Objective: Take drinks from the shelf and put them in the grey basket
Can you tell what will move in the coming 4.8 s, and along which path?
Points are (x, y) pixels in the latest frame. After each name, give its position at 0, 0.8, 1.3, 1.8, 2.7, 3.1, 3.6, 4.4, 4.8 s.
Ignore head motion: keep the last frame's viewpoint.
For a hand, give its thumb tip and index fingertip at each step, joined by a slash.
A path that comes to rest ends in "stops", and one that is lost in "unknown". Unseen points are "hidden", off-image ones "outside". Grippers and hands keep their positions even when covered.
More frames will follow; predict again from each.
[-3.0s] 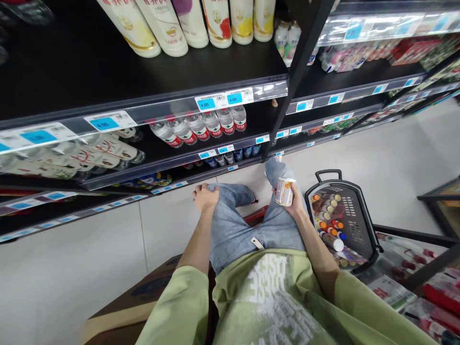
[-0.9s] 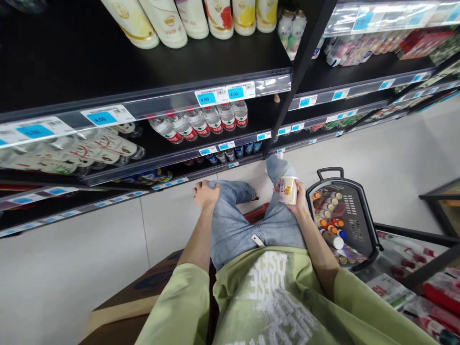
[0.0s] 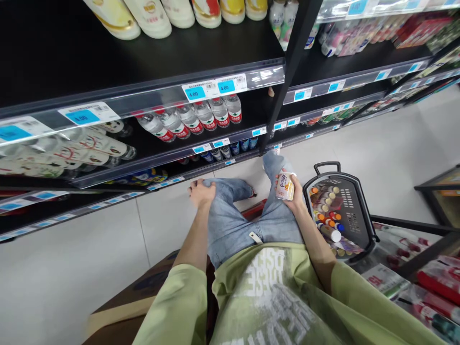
white and yellow porridge cup: (285, 186) (286, 186) (328, 196) (333, 230) (327, 229) (329, 228) (334, 235) hidden hidden
right hand: (290, 174)/(283, 171) (286, 177)/(282, 170) (332, 196)/(336, 189) (325, 230)/(327, 225) (318, 234)/(316, 227) (320, 226)/(319, 221) (279, 184)/(281, 174) stops

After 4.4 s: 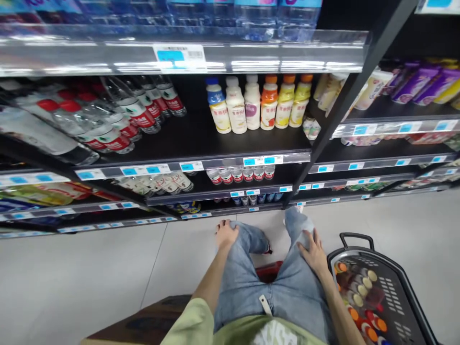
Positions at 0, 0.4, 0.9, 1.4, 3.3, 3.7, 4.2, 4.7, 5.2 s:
white and yellow porridge cup: hidden hidden hidden hidden (316, 96) (321, 95) (319, 96) (319, 96) (342, 136)
right hand: (300, 242)/(304, 231) (300, 243)/(304, 232) (300, 243)/(305, 233) (300, 242)/(303, 232) (312, 227)/(313, 225) (322, 229)/(323, 230) stops

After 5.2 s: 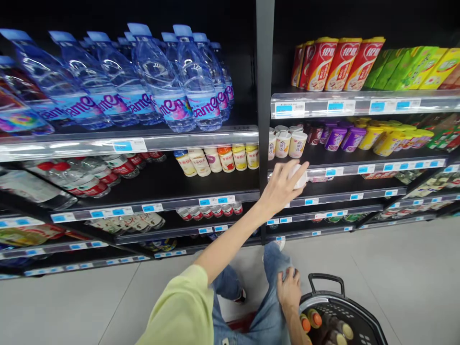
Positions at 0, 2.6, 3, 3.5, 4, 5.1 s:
white and yellow porridge cup: (298, 176) (254, 341) outside (242, 332) (250, 332) (253, 331)
left hand: (300, 186)/(306, 166) outside outside (230, 341)/(242, 326) unknown
right hand: (283, 272)/(287, 272) outside/(224, 339) outside/(213, 330) (254, 322)/(236, 312) (260, 314)/(241, 306) (258, 313)/(240, 306)

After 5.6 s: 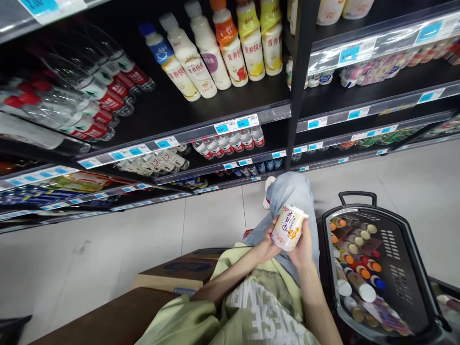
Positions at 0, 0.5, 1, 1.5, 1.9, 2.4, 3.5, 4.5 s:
right hand: (305, 218)/(281, 214) (304, 217)/(281, 213) (303, 216)/(281, 212) (303, 216)/(281, 210) (304, 215)/(281, 210) (304, 215)/(281, 209) (295, 220)/(283, 211) (297, 225)/(283, 216)

